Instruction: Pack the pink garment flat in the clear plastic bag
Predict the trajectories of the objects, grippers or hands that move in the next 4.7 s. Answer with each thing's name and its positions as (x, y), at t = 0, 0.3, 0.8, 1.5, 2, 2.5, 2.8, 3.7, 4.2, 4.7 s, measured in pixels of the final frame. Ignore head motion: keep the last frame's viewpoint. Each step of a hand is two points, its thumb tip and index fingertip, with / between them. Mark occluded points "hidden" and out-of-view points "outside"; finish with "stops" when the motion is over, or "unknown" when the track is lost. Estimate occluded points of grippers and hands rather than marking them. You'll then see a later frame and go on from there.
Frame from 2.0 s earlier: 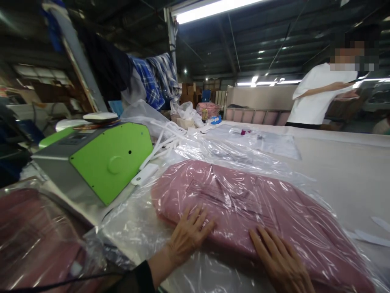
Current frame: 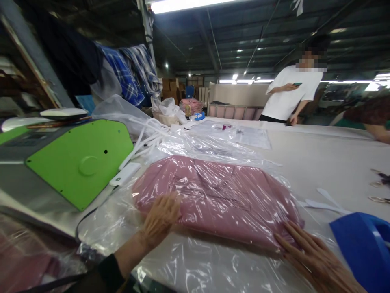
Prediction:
left hand: (180, 210)/(181, 201) (186, 219)/(198, 214) (189, 229)/(203, 221) (189, 208)/(194, 214) (148, 218)/(162, 207) (134, 204)/(145, 203) (143, 180)/(140, 188) (116, 208)/(108, 201) (113, 177)/(114, 187) (181, 194)/(185, 184)

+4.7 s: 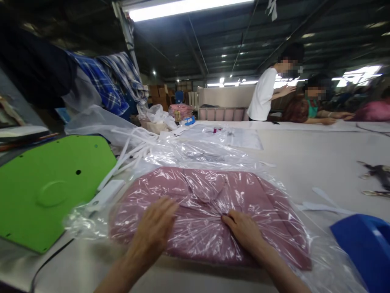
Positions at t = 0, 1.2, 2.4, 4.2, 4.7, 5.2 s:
pink garment in clear plastic bag: (207, 215) (187, 213) hidden (179, 214) (180, 216) (182, 218)
left hand: (164, 218)/(168, 204) (197, 233)/(202, 212) unknown
right hand: (223, 214)/(225, 224) (328, 222)/(327, 232) outside outside (273, 218)/(282, 227) (270, 216)/(272, 220)

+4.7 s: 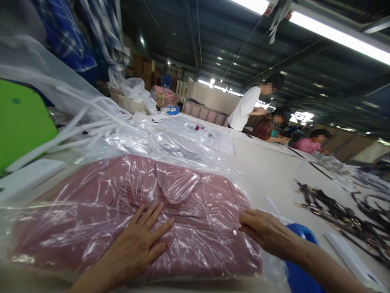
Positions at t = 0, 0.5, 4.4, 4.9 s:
right hand: (241, 225)/(246, 234) (237, 221)/(237, 225) unknown

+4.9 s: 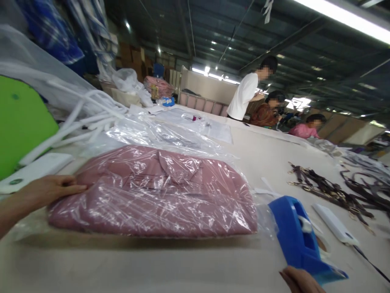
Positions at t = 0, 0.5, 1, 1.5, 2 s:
pink garment in clear plastic bag: hidden (161, 187) (146, 179) (140, 179) (148, 180)

